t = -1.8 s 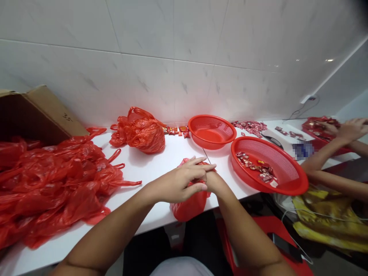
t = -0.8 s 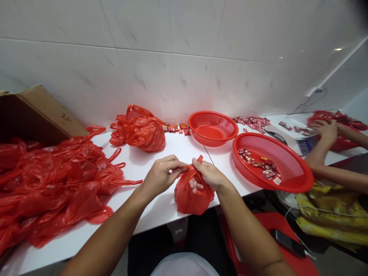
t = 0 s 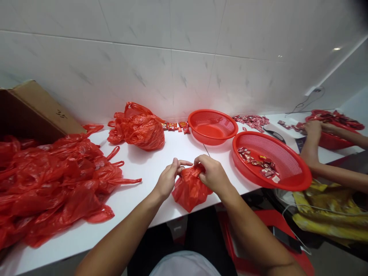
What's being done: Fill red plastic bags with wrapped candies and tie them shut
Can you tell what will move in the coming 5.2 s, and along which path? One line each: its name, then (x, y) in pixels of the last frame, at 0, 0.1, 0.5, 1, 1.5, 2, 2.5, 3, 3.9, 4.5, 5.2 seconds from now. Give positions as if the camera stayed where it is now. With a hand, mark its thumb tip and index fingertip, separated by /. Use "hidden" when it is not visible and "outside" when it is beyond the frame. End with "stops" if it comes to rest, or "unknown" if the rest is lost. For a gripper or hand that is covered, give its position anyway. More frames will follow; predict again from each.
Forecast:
red plastic bag filled with candies: (191, 189) (189, 193) (191, 190) (182, 183) (161, 185) hidden hidden hidden hidden hidden hidden
red plastic bag: hidden hidden hidden hidden hidden hidden hidden (161, 141) (127, 117) (146, 155) (170, 164)
left hand: (180, 159)/(193, 165) (184, 160)/(194, 164) (187, 168)/(185, 173) (172, 180)/(170, 178) (161, 193)/(161, 187) unknown
right hand: (203, 172)/(194, 169) (201, 170)/(193, 170) (196, 173)/(189, 173) (202, 181)/(201, 188) (171, 194)/(172, 190) (189, 186)/(188, 188) (187, 188)/(186, 190) (187, 188)/(186, 190) (187, 189)/(186, 192) (150, 161)/(155, 162) (183, 157)/(181, 156)

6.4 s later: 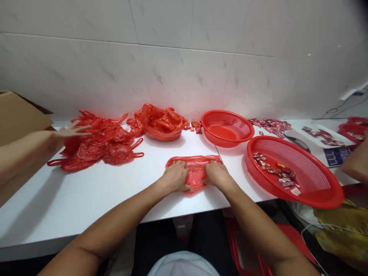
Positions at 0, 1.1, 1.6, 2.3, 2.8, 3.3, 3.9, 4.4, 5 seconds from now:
red plastic bag: (194, 172) (200, 177) (201, 177) (204, 176) (196, 176) (195, 174) (200, 171) (202, 172) (203, 171)
handful of wrapped candies: (262, 163) hidden hidden (222, 157) (189, 172) (192, 168) (192, 168) (199, 169) (199, 168)
left hand: (191, 190)/(187, 173) (193, 178)/(191, 164) (194, 178)/(193, 165) (199, 179)/(198, 165) (183, 186)/(170, 191) (175, 167)/(174, 166) (159, 159)/(161, 162) (172, 164)/(172, 154) (177, 163)/(181, 152)

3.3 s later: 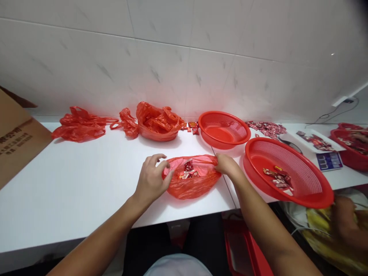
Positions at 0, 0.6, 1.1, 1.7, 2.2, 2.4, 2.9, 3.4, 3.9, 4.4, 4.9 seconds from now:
red plastic bag: (191, 177) (196, 175) (199, 175) (200, 176) (199, 175) (200, 174) (208, 188) (208, 193) (209, 195) (214, 203) (211, 193)
handful of wrapped candies: (188, 171) (188, 171) (195, 172) (195, 172) (196, 172) (196, 172) hidden hidden hidden hidden hidden
left hand: (170, 170)/(169, 168) (153, 161)/(156, 163) (167, 166)/(168, 156) (173, 166)/(177, 154) (173, 159)/(177, 163) (182, 160)/(185, 161) (209, 149)/(212, 145) (205, 160)/(203, 160) (204, 165)/(201, 165) (215, 194)/(219, 159) (216, 159)/(225, 170)
right hand: (217, 168)/(216, 161) (226, 161)/(233, 165) (226, 168)/(234, 169) (242, 154)/(242, 152) (229, 155)/(233, 142) (230, 154)/(235, 133) (192, 168)/(198, 161) (208, 154)/(202, 162) (212, 153)/(198, 162) (213, 189)/(210, 191) (219, 168)/(212, 150)

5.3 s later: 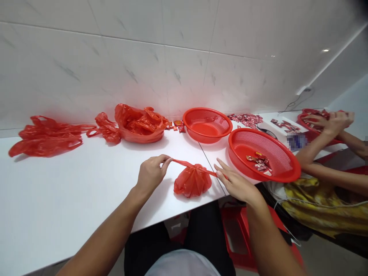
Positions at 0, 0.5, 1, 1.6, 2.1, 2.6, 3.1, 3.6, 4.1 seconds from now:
red plastic bag: (193, 181) (150, 174) outside outside stops
red plastic bag: (108, 129) (108, 129) (108, 129) (108, 144) (169, 179) (176, 152) (192, 176) (192, 154) (186, 163)
left hand: (172, 161)/(171, 162) (164, 184)/(161, 164) (53, 183)/(31, 177) (130, 151)/(129, 154) (172, 199)/(174, 202) (157, 162)/(155, 159) (199, 184)/(207, 160) (191, 166)/(180, 154) (185, 170)/(188, 172)
right hand: (217, 173)/(212, 166) (161, 168)/(150, 171) (177, 158)/(177, 158) (189, 150)/(183, 158) (172, 171)/(172, 164) (204, 152)/(201, 148) (214, 170)/(207, 171) (226, 172)/(215, 164) (214, 182)/(204, 186)

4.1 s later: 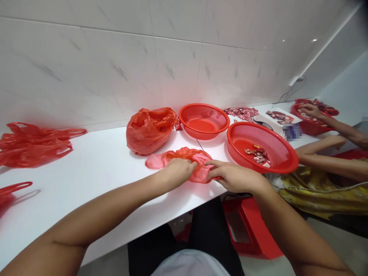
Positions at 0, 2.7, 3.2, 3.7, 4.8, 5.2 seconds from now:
red plastic bag: (187, 163) (185, 179) (185, 179) (185, 179) (178, 175) (177, 172)
large red plastic colander: (262, 148) (208, 115) (209, 115) (208, 112) (191, 129) (269, 95)
small heap of wrapped candies: (259, 156) (211, 130) (208, 139) (203, 138) (181, 173) (181, 173)
right hand: (216, 180)/(206, 185) (220, 145)/(222, 147) (219, 150)/(222, 153) (215, 151)/(218, 156) (210, 155)/(212, 150) (252, 149)/(254, 147)

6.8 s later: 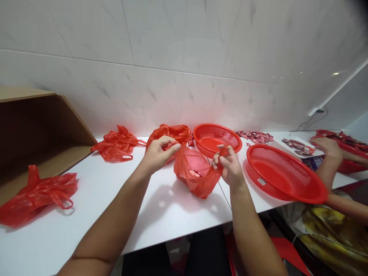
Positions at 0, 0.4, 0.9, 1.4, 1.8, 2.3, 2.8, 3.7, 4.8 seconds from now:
red plastic bag: (197, 173) (191, 172) (184, 164) (185, 164) (181, 166) (171, 164) (155, 196) (38, 157) (38, 157)
crumpled red plastic bag: (117, 145) (117, 145) (117, 145) (117, 145) (117, 145) (117, 145) (117, 145) (117, 145) (124, 199)
left hand: (181, 145)/(178, 148) (188, 148)/(192, 139) (180, 142)/(178, 144) (185, 151)/(189, 143) (184, 142)/(188, 143) (154, 147)/(151, 156) unknown
right hand: (218, 158)/(217, 149) (183, 150)/(182, 156) (183, 136)/(182, 146) (186, 148)/(184, 147) (185, 141)/(186, 144) (188, 144)/(189, 152) (165, 171)/(167, 175) (178, 157)/(178, 162) (153, 180)/(153, 180)

